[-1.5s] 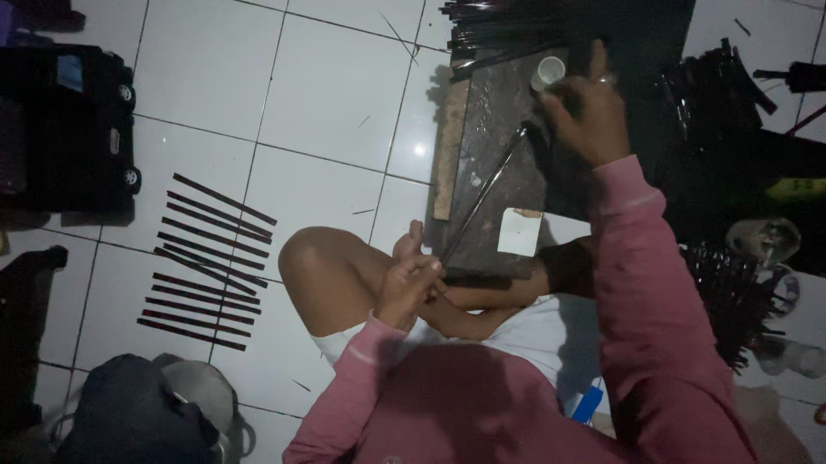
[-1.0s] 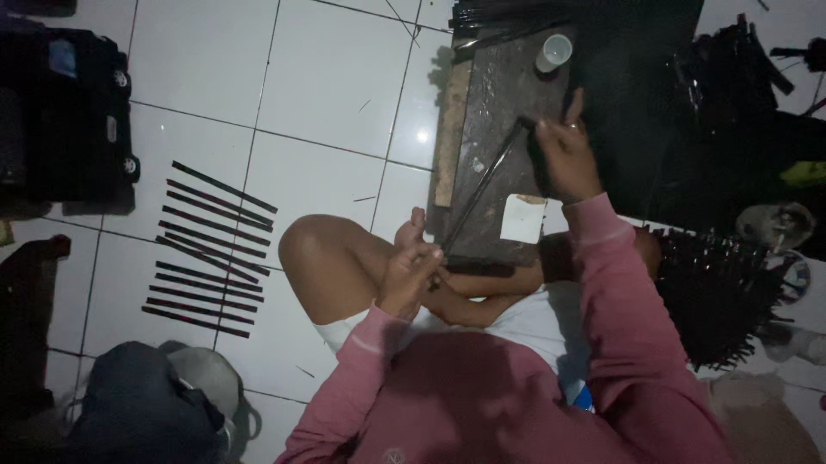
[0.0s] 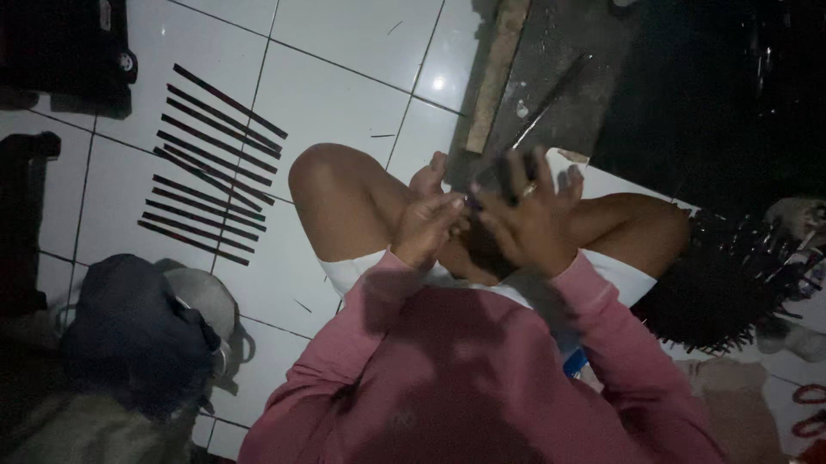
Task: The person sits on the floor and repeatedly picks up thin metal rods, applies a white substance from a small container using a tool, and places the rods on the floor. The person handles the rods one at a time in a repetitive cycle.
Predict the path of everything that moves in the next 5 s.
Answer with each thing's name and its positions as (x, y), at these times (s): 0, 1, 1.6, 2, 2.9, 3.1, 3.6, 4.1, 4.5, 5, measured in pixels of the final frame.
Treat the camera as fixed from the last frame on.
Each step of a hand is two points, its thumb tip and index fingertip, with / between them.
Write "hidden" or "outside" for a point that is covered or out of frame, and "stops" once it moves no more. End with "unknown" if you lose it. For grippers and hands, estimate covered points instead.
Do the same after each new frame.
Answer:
thin dark glossy strip: (532, 122) (532, 121) (523, 128) (388, 97) (233, 83) (229, 84) (241, 81) stops
left hand: (459, 202)/(471, 200) (462, 203)/(466, 200) (460, 204)/(466, 202) (346, 157)/(351, 144) (299, 112)/(301, 117) (304, 113)/(305, 119) (305, 110)/(311, 115) (227, 203)/(232, 212) (251, 239)/(292, 252) (446, 313)/(479, 259)
right hand: (490, 210)/(478, 184) (487, 202)/(483, 181) (591, 72)/(589, 59) (624, 106)/(623, 85) (645, 149)/(658, 140) (642, 148)/(659, 138) (646, 179)/(654, 167) (605, 227)/(619, 200) (607, 298)/(635, 272) (628, 439)/(682, 422)

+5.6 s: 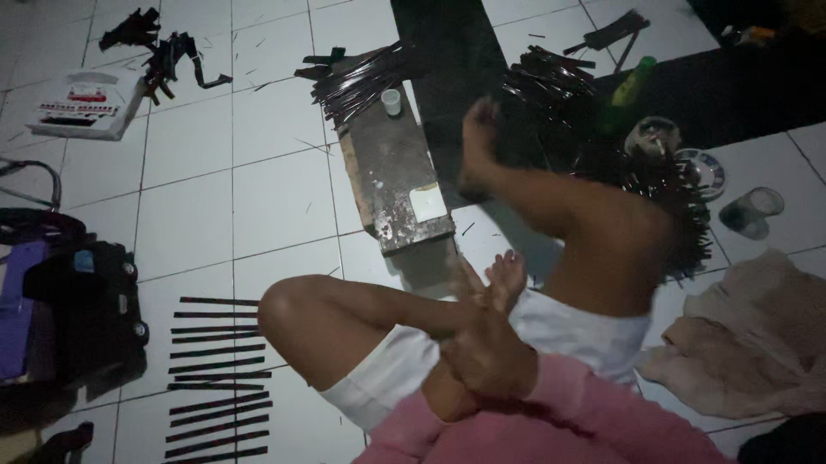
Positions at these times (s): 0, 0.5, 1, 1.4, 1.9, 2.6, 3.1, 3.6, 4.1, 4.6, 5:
thin dark glossy strip: hidden hidden hidden (371, 104) (349, 102) (394, 199) (395, 193) (394, 188) (393, 196) (391, 188) (390, 186)
left hand: (486, 358)/(486, 309) (429, 339)/(426, 319) (364, 280)/(370, 263) (330, 136)/(332, 141) (321, 150)/(328, 152) (391, 281)/(398, 279) (404, 277)/(411, 270) stops
right hand: (447, 335)/(453, 287) (382, 318)/(372, 291) (394, 225)/(407, 182) (477, 251)/(491, 217) (505, 253)/(524, 221) (412, 122)/(406, 95) (392, 120)/(395, 110) (392, 99)/(396, 90) (412, 148)/(404, 152) (410, 193)/(402, 194) (417, 243)/(403, 238)

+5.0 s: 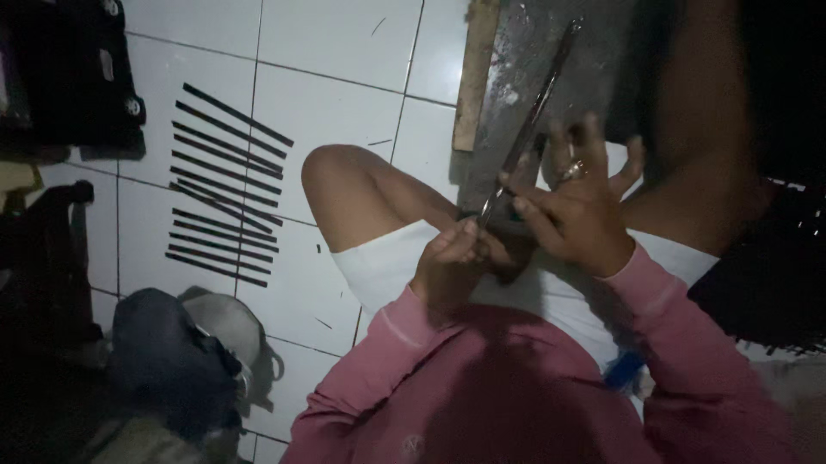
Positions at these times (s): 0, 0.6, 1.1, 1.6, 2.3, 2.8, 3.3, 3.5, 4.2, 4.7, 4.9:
thin dark glossy strip: (530, 122) (531, 118) (518, 123) (188, 40) (227, 84) (237, 84) stops
left hand: (470, 226)/(483, 234) (471, 227)/(481, 242) (451, 230)/(459, 233) (236, 91)/(238, 85) (287, 99)/(293, 108) outside outside outside outside outside (451, 51)/(448, 35)
right hand: (513, 205)/(498, 183) (503, 216)/(491, 192) (602, 36)/(600, 19) unknown

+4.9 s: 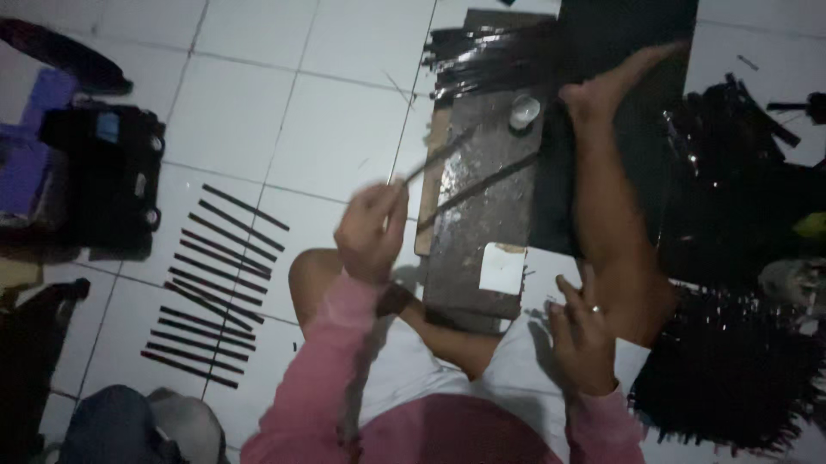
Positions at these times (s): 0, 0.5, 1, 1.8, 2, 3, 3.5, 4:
thin dark glossy strip: (439, 155) (461, 228) (463, 237) (461, 239) stops
left hand: (403, 193)/(399, 184) (411, 301)/(414, 287) (418, 317)/(425, 306) (422, 320)/(436, 323) (425, 323)/(436, 329) (422, 320)/(440, 324) (425, 321)/(440, 318) (413, 323)/(424, 324)
right hand: (557, 306)/(561, 282) (542, 174)/(549, 136) (521, 127)/(530, 101) (530, 174)/(526, 183) (520, 189)/(516, 199) (450, 326)/(436, 307) (454, 314)/(443, 294) (520, 191)/(515, 176)

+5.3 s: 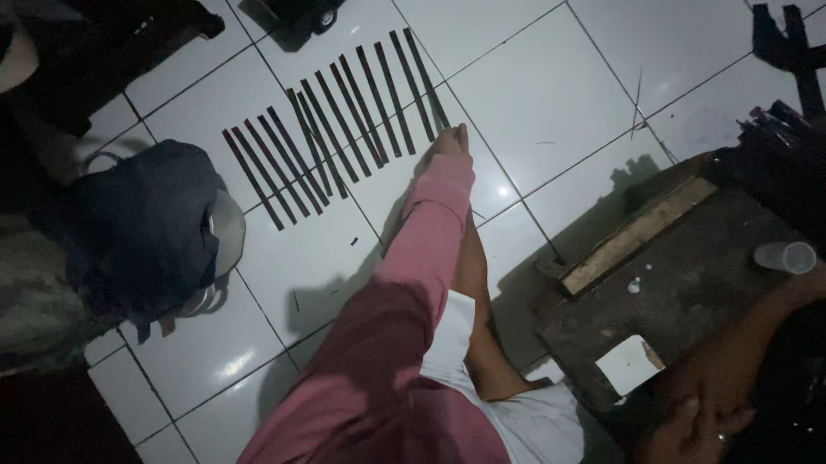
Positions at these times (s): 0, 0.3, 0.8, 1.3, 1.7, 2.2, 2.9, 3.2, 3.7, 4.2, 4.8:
thin dark glossy strip: hidden hidden hidden hidden (761, 241) (616, 305) (612, 312) (614, 312) (612, 313) (611, 314) (621, 313)
left hand: (438, 145)/(454, 130) (460, 153)/(454, 135) (714, 146)/(728, 119) (763, 144)/(763, 132) (655, 236)/(655, 232) (508, 318)/(517, 312) (505, 324)/(502, 332) (499, 322)/(498, 332) (500, 319)/(502, 327) (501, 320)/(503, 330) (500, 322)/(506, 337)
right hand: (696, 401)/(715, 399) (686, 404)/(706, 395) (651, 393)/(672, 380) (653, 394)/(673, 381) (656, 405)/(682, 396) (749, 349)/(804, 331) (740, 269)/(770, 266) (772, 274)/(814, 269) (694, 328)/(679, 309) (615, 334)/(613, 320) (519, 350)/(524, 328)

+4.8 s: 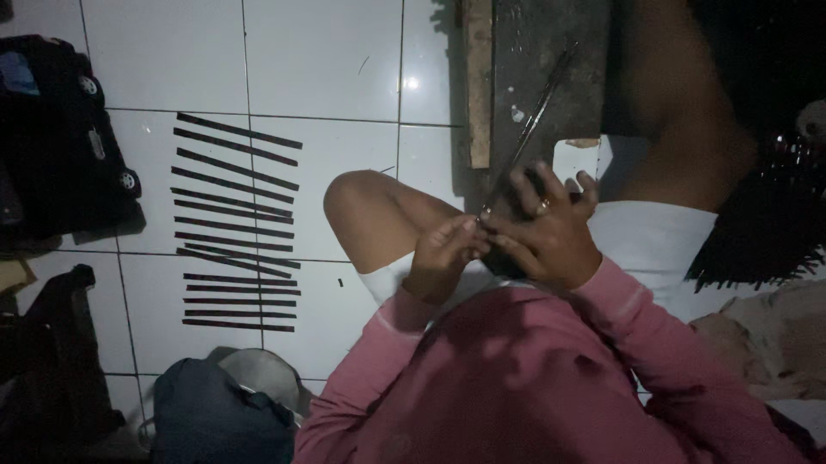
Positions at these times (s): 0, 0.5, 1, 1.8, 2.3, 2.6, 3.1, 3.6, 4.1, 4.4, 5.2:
thin dark glossy strip: (529, 129) (526, 127) (529, 130) (503, 149) (199, 87) (231, 102) (240, 102) stops
left hand: (468, 226)/(485, 227) (473, 222)/(486, 225) (472, 222)/(480, 234) (438, 237)/(448, 246) (253, 119)/(256, 110) (303, 110)/(305, 117) (325, 111)/(329, 124) outside outside outside outside
right hand: (498, 230)/(486, 212) (498, 222)/(485, 202) (524, 174)/(521, 150) (595, 78)/(589, 57) (630, 102)/(626, 86) (627, 105)/(627, 89) (610, 102)/(611, 87) (563, 133)/(592, 84) stops

